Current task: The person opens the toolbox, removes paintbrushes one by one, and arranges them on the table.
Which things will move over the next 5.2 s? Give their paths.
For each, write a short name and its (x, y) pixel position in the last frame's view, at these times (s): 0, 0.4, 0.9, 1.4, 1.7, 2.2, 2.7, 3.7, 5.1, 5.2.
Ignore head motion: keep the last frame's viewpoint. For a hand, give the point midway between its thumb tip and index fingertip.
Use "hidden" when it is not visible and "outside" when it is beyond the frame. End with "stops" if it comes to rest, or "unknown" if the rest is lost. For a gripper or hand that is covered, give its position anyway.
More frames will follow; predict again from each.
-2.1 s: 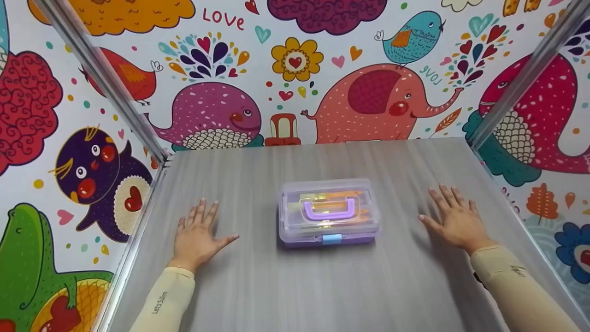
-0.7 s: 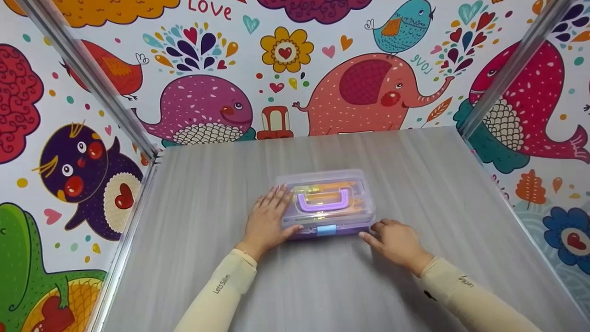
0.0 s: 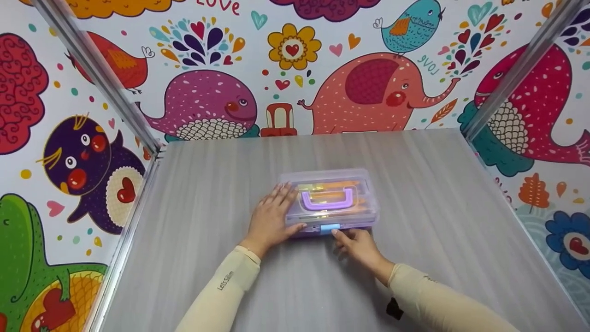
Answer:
right hand: (334, 240) (331, 240) (332, 238) (329, 238) (329, 238) (330, 238) (331, 238) (333, 238) (376, 208) (373, 208)

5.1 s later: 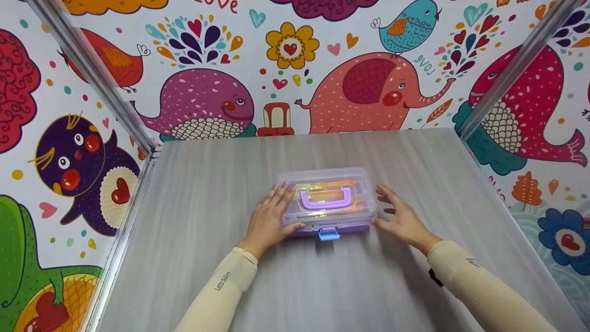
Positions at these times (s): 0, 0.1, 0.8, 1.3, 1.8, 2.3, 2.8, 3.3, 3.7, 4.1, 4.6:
left hand: (299, 211) (300, 210) (293, 208) (293, 205) (291, 196) (286, 189) (286, 186) (280, 186) (267, 201) (278, 218) (280, 220)
right hand: (374, 207) (371, 206) (366, 205) (366, 204) (366, 196) (366, 189) (365, 185) (365, 183) (365, 180) stops

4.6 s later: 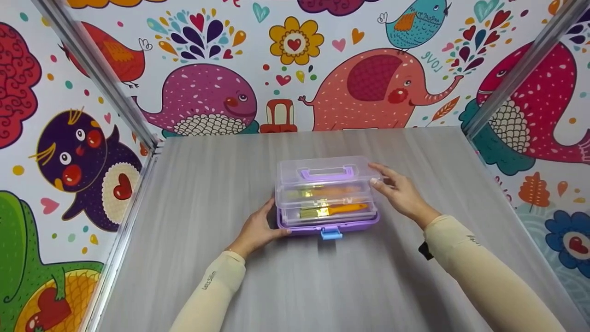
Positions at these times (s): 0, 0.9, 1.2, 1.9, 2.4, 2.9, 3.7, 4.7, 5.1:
purple toolbox with clear lid: (328, 196) (327, 195) (328, 194) (328, 189) (326, 187) stops
right hand: (369, 177) (367, 160) (366, 154) (366, 142) (363, 138) (363, 132) (363, 127) stops

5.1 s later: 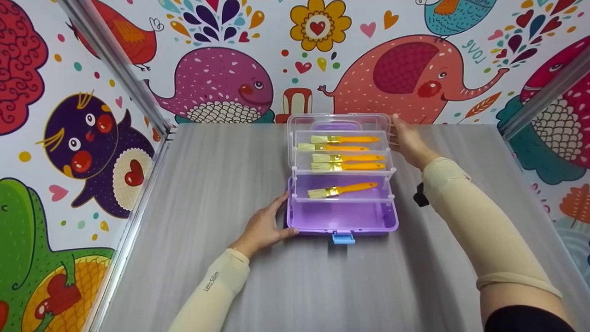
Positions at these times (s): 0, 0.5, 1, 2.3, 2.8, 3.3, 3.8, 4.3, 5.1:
orange-handled paintbrush: (342, 190) (342, 190) (342, 190) (342, 190) (342, 190) (348, 189) (347, 188) (346, 188) (365, 169)
right hand: (389, 120) (384, 126) (381, 138) (400, 137) (373, 165) (350, 180) (347, 180) (350, 180) (370, 167)

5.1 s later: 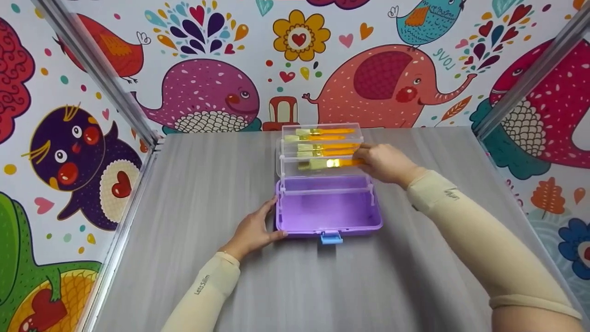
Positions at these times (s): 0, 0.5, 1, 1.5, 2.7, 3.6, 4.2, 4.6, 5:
orange-handled paintbrush: (342, 162) (399, 162) (402, 181) (391, 191) (391, 195) hidden hidden hidden hidden
right hand: (354, 169) (410, 175) (412, 196) (400, 209) (401, 205) (350, 173) (337, 177) stops

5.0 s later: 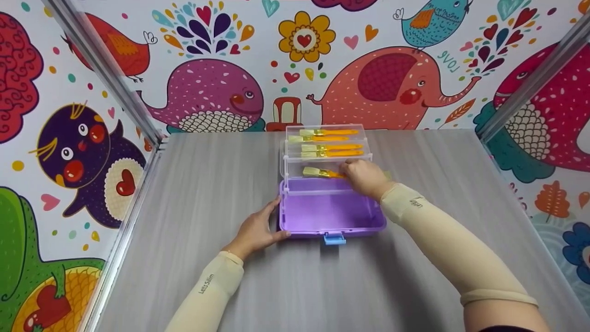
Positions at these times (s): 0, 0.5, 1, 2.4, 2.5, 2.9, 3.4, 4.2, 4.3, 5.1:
orange-handled paintbrush: (334, 174) (334, 175) (334, 174) (394, 155) (404, 156) (419, 176) (413, 192) (413, 198) stops
right hand: (341, 178) (341, 177) (341, 178) (400, 168) (410, 170) (425, 189) (419, 205) (417, 210) (416, 210) (403, 169)

